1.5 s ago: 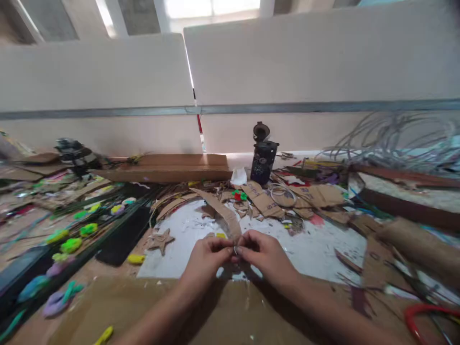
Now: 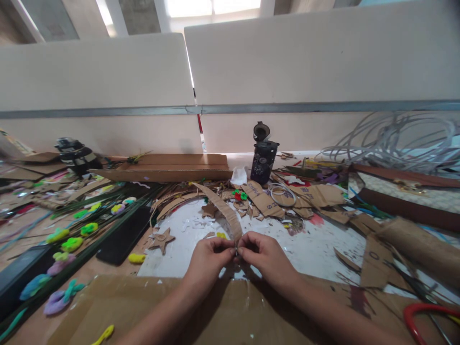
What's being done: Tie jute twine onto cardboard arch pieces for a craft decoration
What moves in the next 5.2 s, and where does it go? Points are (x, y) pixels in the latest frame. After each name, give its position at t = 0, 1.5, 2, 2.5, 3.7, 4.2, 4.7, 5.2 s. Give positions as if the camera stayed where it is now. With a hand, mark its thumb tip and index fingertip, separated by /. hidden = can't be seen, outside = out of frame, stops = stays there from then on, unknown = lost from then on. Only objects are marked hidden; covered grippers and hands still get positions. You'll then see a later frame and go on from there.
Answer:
left hand: (239, 252)/(240, 251) (239, 251)/(241, 253) (240, 250)/(242, 253) (237, 249)/(240, 249) (239, 250)/(241, 249) (241, 244)/(238, 250) (243, 247)/(236, 252) (237, 247)/(231, 249)
right hand: (240, 250)/(238, 254) (239, 250)/(239, 253) (241, 250)/(242, 251) (239, 250)/(240, 250) (241, 251)/(242, 251) (239, 248)/(239, 247) (237, 248)/(239, 243) (241, 246)/(241, 253)

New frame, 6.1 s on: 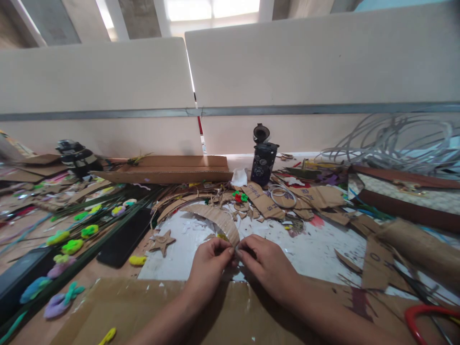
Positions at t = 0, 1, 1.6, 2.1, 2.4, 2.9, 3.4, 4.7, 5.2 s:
crescent-shaped cardboard piece: (225, 221) (223, 219) (226, 219) (223, 218) (223, 220) (225, 215) (221, 218) (221, 218) (215, 214)
right hand: (240, 252)/(241, 259) (243, 252)/(244, 261) (244, 249)/(244, 257) (251, 244)/(245, 238) (241, 246)/(241, 250) (240, 249)/(242, 252) (241, 248)/(244, 254) (242, 250)/(242, 257) (245, 253)/(244, 258)

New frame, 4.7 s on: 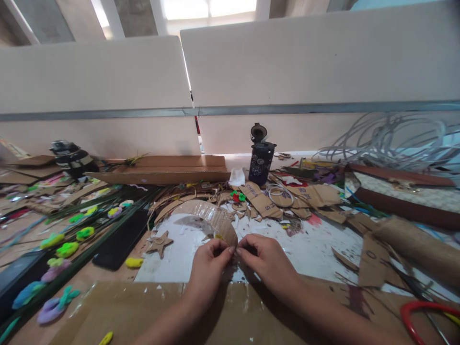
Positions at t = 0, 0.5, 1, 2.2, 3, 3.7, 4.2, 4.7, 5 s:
right hand: (240, 250)/(240, 258) (243, 253)/(242, 258) (241, 251)/(240, 259) (244, 252)/(242, 259) (246, 246)/(246, 252) (238, 243)/(241, 247) stops

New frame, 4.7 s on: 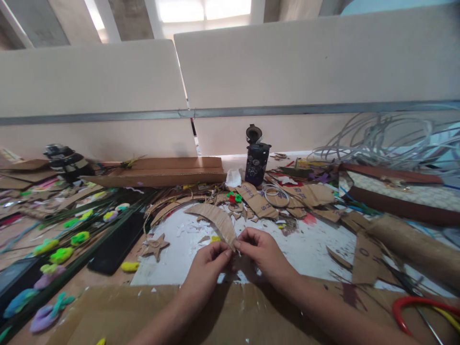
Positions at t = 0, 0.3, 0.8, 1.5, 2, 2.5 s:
crescent-shaped cardboard piece: (220, 219) (220, 219) (215, 221) (226, 221) (226, 221) (210, 206)
left hand: (236, 254)/(233, 262) (235, 246)/(230, 259) (224, 237)/(223, 242) (233, 254)/(226, 258) (232, 259)/(226, 261) (213, 232)/(208, 234)
right hand: (236, 243)/(240, 249) (234, 243)/(239, 248) (231, 248)/(234, 253) (239, 223)/(243, 230) (257, 218)/(259, 228) (261, 279)/(246, 259)

